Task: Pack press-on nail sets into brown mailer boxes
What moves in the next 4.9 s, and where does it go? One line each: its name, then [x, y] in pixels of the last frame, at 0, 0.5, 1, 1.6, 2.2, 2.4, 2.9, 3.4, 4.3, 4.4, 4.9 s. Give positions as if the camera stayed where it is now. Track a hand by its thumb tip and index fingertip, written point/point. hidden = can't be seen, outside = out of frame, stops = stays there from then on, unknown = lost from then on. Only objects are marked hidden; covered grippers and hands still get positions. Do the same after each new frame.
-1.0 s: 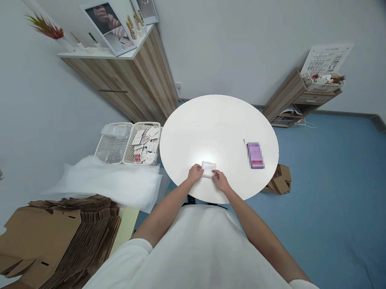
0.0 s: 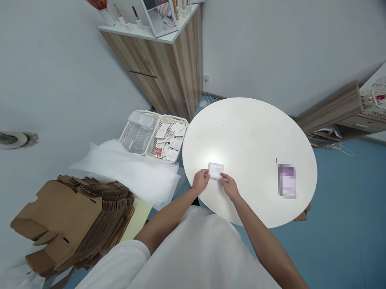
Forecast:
white foam-wrapped nail set: [216, 171] [196, 144] stops
brown cardboard mailer box: [57, 219] [57, 219] [57, 219] [57, 219] [57, 219] [57, 219] [62, 218] [63, 217] [69, 215] [78, 207] [170, 185]
left hand: [209, 175]/[210, 171] [192, 156]/[191, 146] [192, 157]/[190, 146] [185, 180]/[186, 174] [154, 216]/[154, 208] [118, 231]/[117, 224] [84, 240]/[82, 234] [76, 241]/[86, 237] [73, 253]/[74, 240] [70, 252]/[57, 241] [141, 207]/[145, 196]
right hand: [222, 179]/[221, 173] [199, 153]/[200, 148] [197, 152]/[199, 147] [205, 172]/[205, 169] [169, 194]/[169, 192] [139, 207]/[140, 200] [95, 207]/[83, 197] [83, 198]/[89, 196] [92, 196]/[93, 189] [103, 194]/[104, 184] [203, 194]/[207, 178]

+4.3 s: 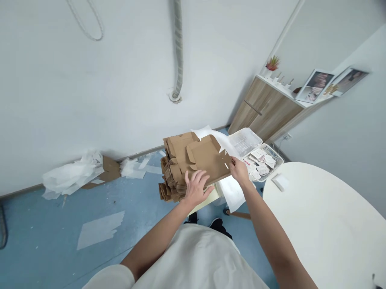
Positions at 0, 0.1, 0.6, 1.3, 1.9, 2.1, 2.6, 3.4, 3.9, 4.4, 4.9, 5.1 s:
brown cardboard mailer box: [208, 161] [217, 161] [290, 200] [327, 256] [327, 248] [327, 250] [320, 248] [320, 247] [313, 242] [314, 242] [301, 239] [303, 240]
left hand: [212, 186]/[211, 178] [212, 184]/[207, 171] [258, 196]/[256, 190] [302, 233]/[302, 225] [306, 230]/[305, 213] [305, 251]/[312, 237] [294, 246]/[306, 245] [301, 252]/[323, 245] [286, 232]/[287, 217] [302, 243]/[303, 235] [288, 231]/[286, 226] [287, 230]/[287, 226]
right hand: [232, 163]/[229, 158] [241, 167]/[238, 161] [330, 233]/[329, 223] outside outside outside [348, 261]/[342, 254] [319, 274]/[333, 255] [308, 267]/[323, 248] [304, 262]/[317, 244] [298, 267]/[313, 244] [299, 268]/[313, 244]

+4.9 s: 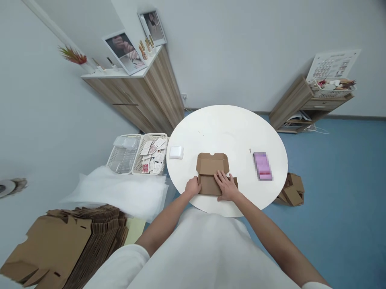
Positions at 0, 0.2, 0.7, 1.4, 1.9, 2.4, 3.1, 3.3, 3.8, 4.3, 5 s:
brown cardboard mailer box: [212, 177] [213, 176] [214, 173] [218, 170] [223, 169] [223, 168] [221, 166] [221, 166] [225, 166] [232, 165] [232, 165]
left hand: [199, 185]/[198, 182] [199, 184]/[199, 180] [208, 195]/[205, 169] [213, 193]/[206, 169] [210, 186]/[204, 172] [208, 183]/[207, 178] [209, 180]/[210, 175] [210, 180]/[210, 175] [190, 173]/[187, 169] [175, 158]/[169, 155] [175, 158]/[176, 157]
right hand: [218, 200]/[214, 175] [218, 200]/[214, 175] [219, 196]/[215, 173] [227, 184]/[229, 177] [230, 181]/[232, 179] [230, 180]/[232, 179] [237, 178]/[235, 175] [238, 177]/[236, 175] [230, 180]/[237, 171] [184, 158]/[188, 157] [186, 159]/[188, 157]

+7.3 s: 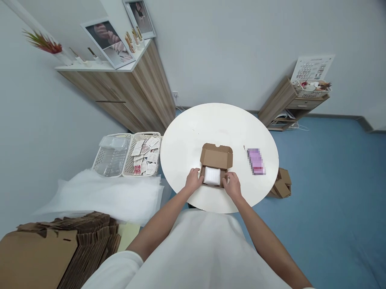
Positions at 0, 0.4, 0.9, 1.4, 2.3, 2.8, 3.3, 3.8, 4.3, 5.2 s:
brown cardboard mailer box: [215, 166] [214, 166] [213, 166] [213, 164] [212, 173] [212, 173] [211, 169] [211, 169] [212, 169] [216, 176]
left hand: [202, 177]/[201, 172] [202, 181]/[200, 175] [193, 155]/[199, 160] [191, 158]/[200, 160] [201, 179]/[197, 174] [204, 184]/[202, 174] [201, 173]/[200, 171] [200, 171]/[199, 164] [200, 168]/[199, 164] [207, 185]/[202, 177]
right hand: [224, 180]/[224, 176] [224, 179]/[226, 172] [232, 152]/[224, 155] [237, 155]/[225, 155] [227, 179]/[228, 173] [225, 180]/[225, 175] [226, 167]/[223, 165] [224, 164]/[223, 169] [225, 168]/[224, 163] [230, 183]/[229, 175]

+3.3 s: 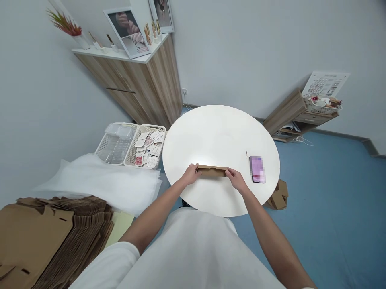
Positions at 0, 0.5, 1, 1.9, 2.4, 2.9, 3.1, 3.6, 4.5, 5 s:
brown cardboard mailer box: [212, 171] [211, 170] [213, 171] [217, 178] [219, 187] [216, 186] [217, 186] [265, 196] [334, 196] hidden
left hand: [202, 173]/[201, 171] [200, 171]/[201, 164] [202, 168]/[201, 164] [206, 186]/[202, 177] [207, 190]/[203, 184] [205, 186]/[203, 178] [206, 188]/[205, 179] [251, 195]/[251, 183] [306, 207]/[302, 200] [248, 196]/[244, 189]
right hand: [227, 171]/[224, 168] [225, 168]/[224, 172] [226, 171]/[225, 166] [229, 187]/[229, 180] [230, 194]/[231, 188] [229, 195]/[232, 190] [229, 198]/[230, 191] [275, 210]/[275, 206] [317, 224]/[317, 218] [274, 197]/[269, 193]

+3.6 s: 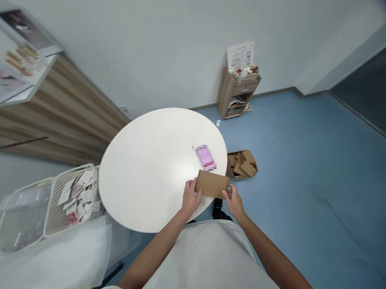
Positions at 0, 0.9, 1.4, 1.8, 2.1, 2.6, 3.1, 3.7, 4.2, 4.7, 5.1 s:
brown cardboard mailer box: [212, 185] [267, 152] hidden hidden hidden hidden hidden hidden hidden hidden hidden
white press-on nail card: hidden hidden hidden hidden hidden hidden [73, 215] [80, 212] [78, 212] [73, 210] [71, 213]
left hand: [200, 190]/[198, 178] [250, 174]/[248, 168] [193, 195]/[192, 188] [130, 232]/[130, 224] [113, 244]/[112, 237] [81, 247]/[81, 242] unknown
right hand: [225, 192]/[228, 186] [264, 182]/[265, 176] [218, 182]/[216, 178] [140, 223]/[142, 218] [125, 230]/[126, 227] [105, 227]/[106, 222] [79, 217]/[81, 210] [86, 213]/[90, 203] [85, 209]/[87, 207] [78, 209]/[83, 205] [71, 219]/[84, 213]

